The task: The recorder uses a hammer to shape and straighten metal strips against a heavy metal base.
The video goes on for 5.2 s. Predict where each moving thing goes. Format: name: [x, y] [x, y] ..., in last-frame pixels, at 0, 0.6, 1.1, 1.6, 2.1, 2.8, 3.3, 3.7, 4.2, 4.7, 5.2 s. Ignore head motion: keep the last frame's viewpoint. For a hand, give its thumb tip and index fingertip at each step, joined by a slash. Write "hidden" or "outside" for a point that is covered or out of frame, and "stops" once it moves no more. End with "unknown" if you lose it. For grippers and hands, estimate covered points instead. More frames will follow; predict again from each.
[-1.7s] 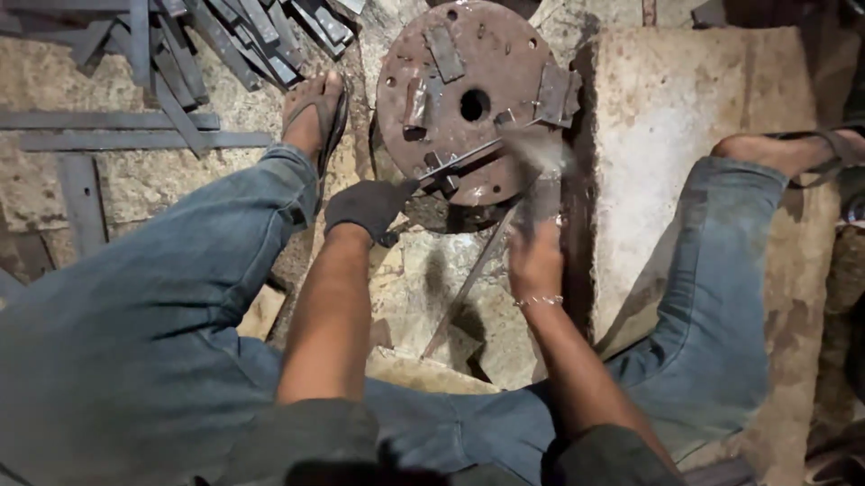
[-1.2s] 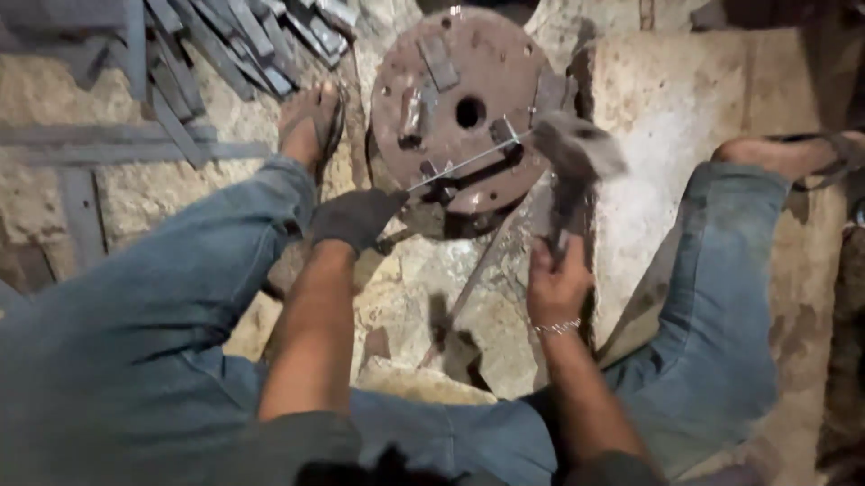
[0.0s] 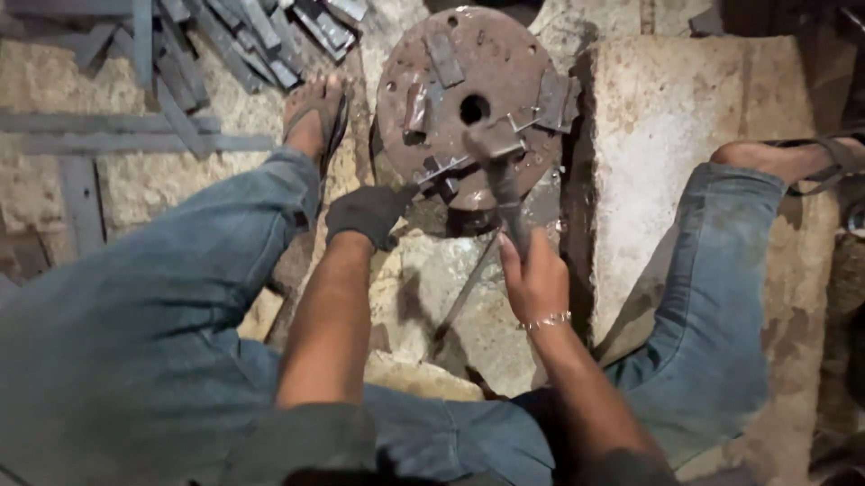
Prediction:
steel hammer: [503, 180] [544, 162] [549, 155] [519, 174] [520, 184] [579, 186] [630, 254] stops
flat blue-grey metal strip: [453, 167] [442, 164] [442, 157] [450, 162] [456, 166] [453, 154] [465, 185] [477, 208] [484, 256] [591, 263] [619, 279]
long thin rusty metal bar: [468, 286] [468, 286] [468, 286] [468, 286] [468, 286] [468, 286] [468, 286] [468, 286] [468, 286] [469, 282] [540, 266]
left hand: [403, 193]/[395, 198] [412, 179]/[396, 209] [401, 205]/[400, 195] [409, 186]/[390, 203] [412, 185]/[392, 199] [411, 195]/[402, 201] [449, 219]/[455, 248] [483, 261]/[489, 277] [503, 318]/[495, 325] [494, 291]/[479, 276] [569, 279]/[562, 239]
right hand: [503, 231]/[524, 226] [518, 228]/[536, 227] [527, 229]/[545, 228] [507, 232]/[527, 224] [513, 233]/[532, 233] [556, 240]/[573, 246] [608, 278]/[629, 281] [517, 246]/[527, 237] [495, 240]/[472, 237] [590, 272]/[591, 255] [618, 278]/[625, 259]

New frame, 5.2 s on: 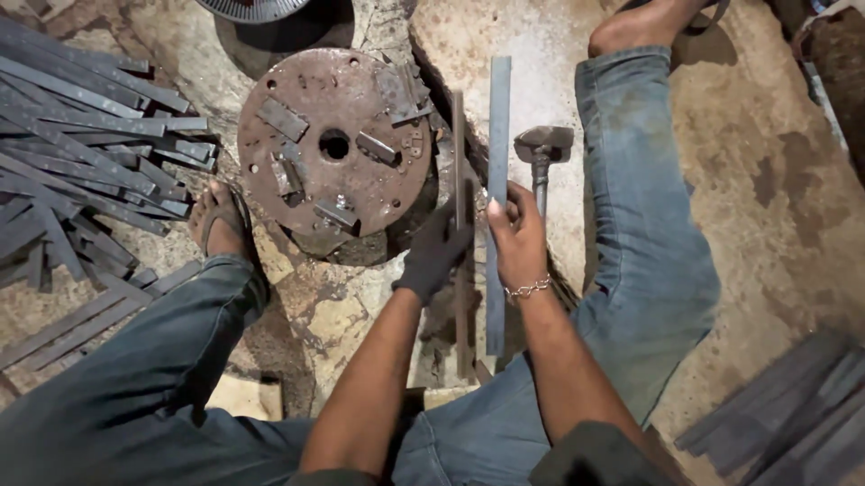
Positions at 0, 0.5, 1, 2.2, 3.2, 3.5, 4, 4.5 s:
flat blue-grey metal strip: [497, 205] [479, 205] [481, 196] [482, 195] [477, 195] [475, 190] [470, 198] [467, 210]
long thin rusty metal bar: [461, 232] [462, 189] [466, 190] [464, 193] [461, 193] [458, 191] [455, 195] [443, 255]
left hand: [469, 230]/[454, 201] [456, 169]/[457, 157] [457, 163]/[465, 156] [457, 169]/[456, 158] [453, 165]/[455, 159] [452, 164]/[451, 158] [449, 170]/[449, 166] [445, 256]/[433, 257]
right hand: [490, 206]/[496, 187] [474, 202]/[482, 177] [477, 200]/[486, 174] [485, 194]/[486, 166] [475, 195]/[482, 167] [478, 195]/[480, 165] [473, 200]/[474, 172] [469, 205]/[479, 203]

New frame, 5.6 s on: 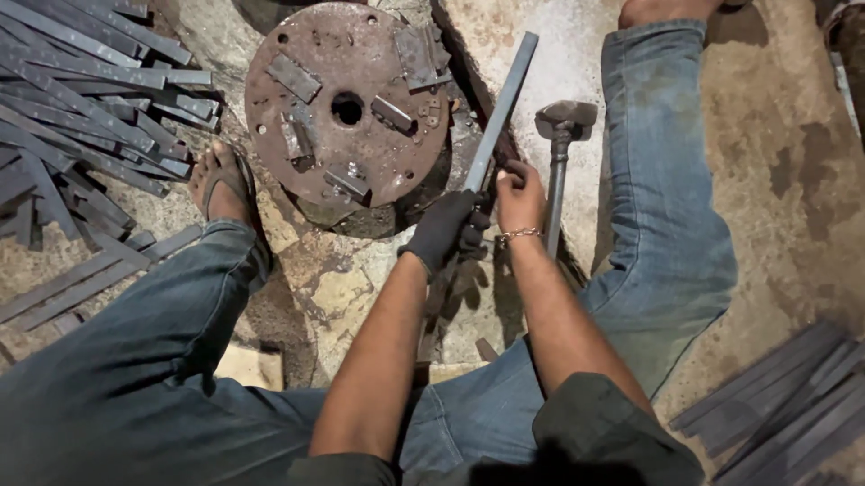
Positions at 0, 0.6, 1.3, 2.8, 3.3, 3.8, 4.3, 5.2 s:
steel hammer: [558, 162] [542, 165] [444, 128] [384, 139] [510, 95] [458, 124] [472, 123] [395, 135]
flat blue-grey metal strip: [484, 159] [388, 152] [363, 138] [351, 152] [356, 150] [356, 146] [355, 149] [364, 143]
left hand: [472, 193]/[483, 208] [363, 180]/[353, 185] [325, 196]/[318, 204] [328, 187]/[321, 210] [329, 193]/[323, 209] [328, 199]/[327, 210] [331, 195]/[327, 213] [343, 181]/[332, 195]
right hand: [504, 174]/[514, 163] [528, 199]/[557, 196] [461, 198]/[473, 200] [427, 193]/[448, 191] [467, 186]/[474, 192] [434, 193]/[452, 172] [446, 188]/[458, 180] [437, 199]/[458, 203]

